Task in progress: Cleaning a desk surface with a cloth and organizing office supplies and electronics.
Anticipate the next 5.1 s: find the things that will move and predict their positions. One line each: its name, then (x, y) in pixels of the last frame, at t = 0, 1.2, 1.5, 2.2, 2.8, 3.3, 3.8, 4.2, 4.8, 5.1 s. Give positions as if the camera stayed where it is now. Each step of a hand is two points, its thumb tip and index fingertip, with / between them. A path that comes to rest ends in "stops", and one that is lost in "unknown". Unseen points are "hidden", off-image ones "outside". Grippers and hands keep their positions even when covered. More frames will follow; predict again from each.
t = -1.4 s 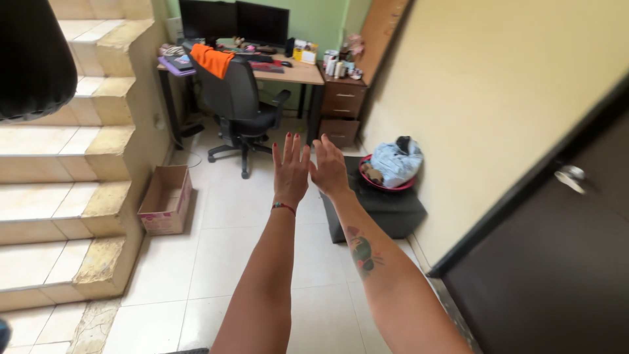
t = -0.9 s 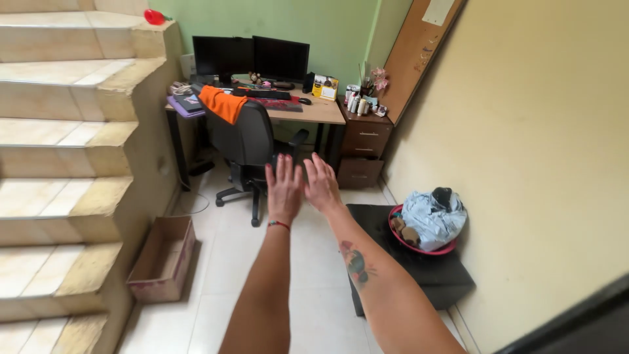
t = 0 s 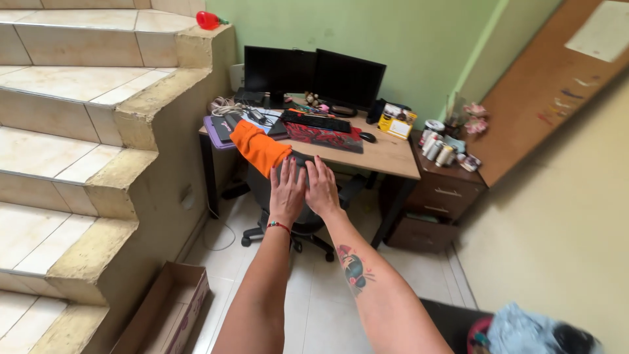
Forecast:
black office chair: (293, 202) (288, 186) (295, 190) (311, 211) (327, 244) (345, 281) (348, 294) (347, 305) (356, 290) (356, 290)
orange cloth: (259, 148) (272, 148) (290, 158) (321, 190) (339, 232) (365, 278) (378, 303) (362, 295) (339, 284) (308, 247)
left hand: (300, 187)/(301, 169) (276, 147)/(278, 141) (281, 173)/(293, 150) (311, 198)/(318, 179) (325, 238)/(336, 217) (349, 281)/(362, 257) (369, 321)/(378, 277) (339, 289)/(349, 264) (331, 269)/(334, 258) (303, 224)/(297, 218)
right hand: (306, 180)/(309, 161) (277, 144)/(285, 148) (291, 171)/(304, 151) (336, 204)/(337, 187) (353, 250)/(358, 223) (380, 298)/(386, 270) (379, 331)/(406, 279) (365, 304)/(376, 275) (352, 266)/(353, 256) (321, 227)/(326, 219)

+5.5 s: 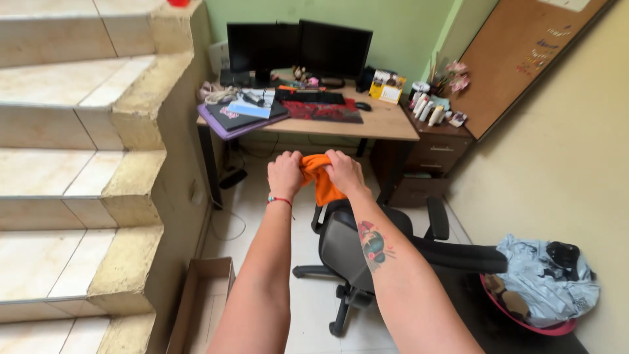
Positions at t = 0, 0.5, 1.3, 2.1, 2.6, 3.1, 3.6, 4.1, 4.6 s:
orange cloth: (319, 178) (306, 153) (322, 118) (312, 125) (318, 124) stops
left hand: (307, 165)/(301, 161) (291, 141)/(289, 138) (309, 108)/(310, 109) (305, 111)/(308, 102) (272, 103)/(273, 94) (248, 113)/(247, 104) (232, 119)/(229, 108) (231, 122)/(232, 114) (240, 120)/(236, 109)
right hand: (325, 165)/(327, 156) (309, 140)/(311, 133) (324, 107)/(326, 102) (309, 109)/(310, 101) (278, 102)/(277, 94) (253, 110)/(251, 102) (240, 116)/(232, 105) (241, 119)/(233, 109) (256, 123)/(264, 106)

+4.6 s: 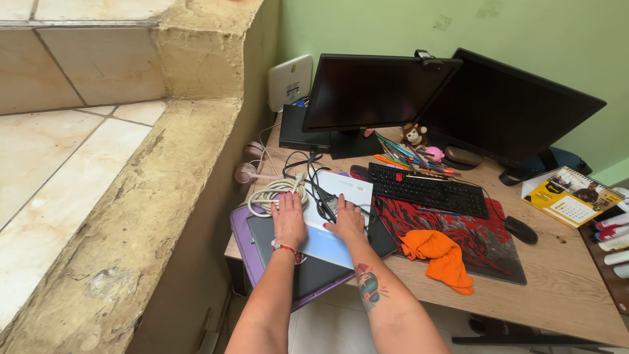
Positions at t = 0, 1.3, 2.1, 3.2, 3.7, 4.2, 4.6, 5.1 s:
black power adapter with cable: (332, 206) (376, 211) (380, 183) (553, 223) (514, 154) (498, 150) (530, 129) (545, 120)
white and blue notebook: (332, 221) (338, 229) (340, 225) (390, 231) stops
left hand: (298, 219)/(294, 193) (323, 252)/(317, 222) (332, 256)/(323, 230) (457, 189)/(455, 180) (372, 171)/(372, 167) (352, 191)/(342, 194) (451, 131)/(439, 119) (502, 114)/(482, 103)
right hand: (325, 228)/(344, 193) (364, 223)/(382, 208) (365, 193)/(388, 185) (490, 213)/(516, 192) (480, 159)/(504, 146) (487, 147)/(502, 135) (502, 136)/(509, 113) (480, 161)/(473, 155)

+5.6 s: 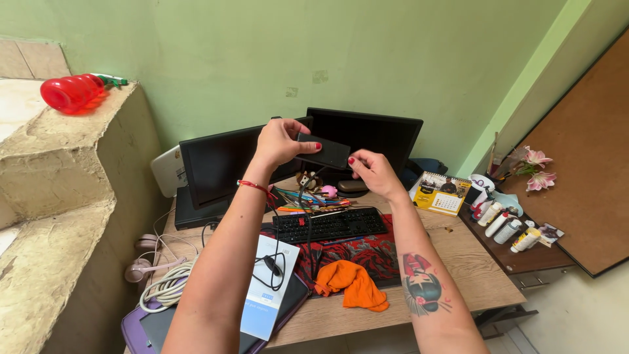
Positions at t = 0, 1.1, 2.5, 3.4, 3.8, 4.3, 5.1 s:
black power adapter with cable: (323, 151) (323, 169) (395, 113) (393, 151) (378, 154) (383, 145) (376, 155)
left hand: (317, 149)/(304, 137) (325, 164)/(320, 164) (379, 206)/(371, 179) (357, 160)/(359, 129) (366, 147)/(364, 105) (367, 160)/(351, 111) (345, 104)/(346, 113)
right hand: (350, 160)/(349, 165) (332, 162)/(330, 155) (386, 114)/(385, 113) (376, 167)/(376, 156) (370, 162)/(369, 145) (378, 162)/(374, 151) (362, 177)/(365, 153)

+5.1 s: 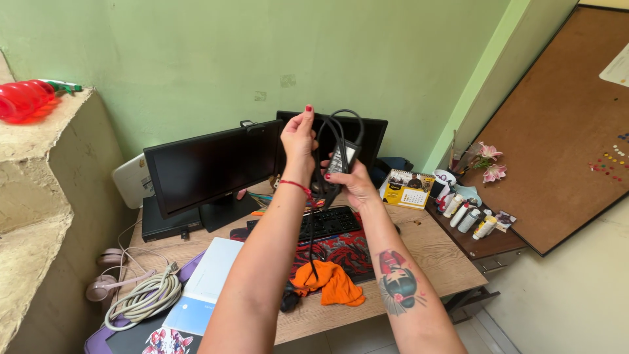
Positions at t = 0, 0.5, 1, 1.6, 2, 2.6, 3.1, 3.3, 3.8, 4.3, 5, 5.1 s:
black power adapter with cable: (342, 156) (336, 153) (337, 149) (364, 137) (350, 140) (378, 126) (389, 151) (353, 159) (338, 158) (378, 129) (416, 141) (400, 152)
left hand: (310, 108)/(311, 117) (304, 101)/(311, 108) (292, 95)/(308, 101) (348, 151)/(328, 123) (332, 120)/(326, 109) (358, 193)/(336, 147) (298, 147)/(291, 133) (305, 132)/(302, 124) (305, 123)/(309, 121) (329, 159)/(343, 166) (302, 173)/(312, 183) (308, 159)/(321, 166)
right hand: (330, 177)/(332, 155) (329, 174)/(325, 144) (332, 166)/(322, 151) (350, 146)/(346, 139) (335, 157)/(340, 141) (355, 132)/(366, 121) (381, 164)/(376, 145) (349, 177)/(346, 160) (329, 179)/(326, 149) (363, 131)/(367, 127) (408, 144)/(403, 139) (397, 154)/(391, 149)

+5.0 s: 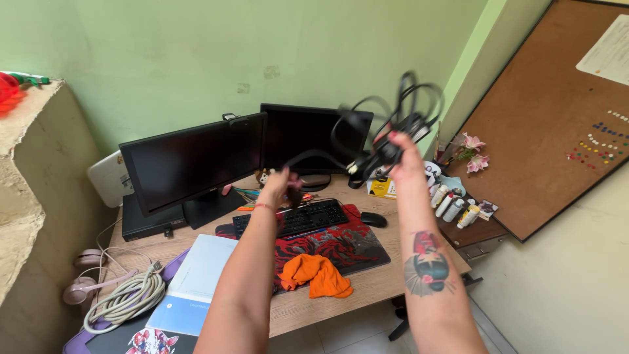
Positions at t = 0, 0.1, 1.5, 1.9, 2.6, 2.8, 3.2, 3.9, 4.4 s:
black power adapter with cable: (401, 133) (385, 145) (431, 201) (510, 233) (522, 246) (524, 247) (540, 244) (483, 228) (436, 219)
left hand: (287, 167)/(298, 178) (293, 153)/(306, 160) (416, 194)/(423, 199) (487, 232)/(493, 227) (513, 231)/(517, 235) (497, 236)/(497, 229) (461, 249)/(464, 277) (501, 239)/(451, 211) (443, 214)/(435, 210)
right hand: (392, 137)/(388, 131) (382, 146)/(376, 141) (426, 199)/(426, 197) (509, 231)/(508, 229) (518, 249)/(512, 245) (521, 246)/(515, 240) (537, 237)/(535, 230) (474, 238)/(481, 233) (426, 241)/(448, 214)

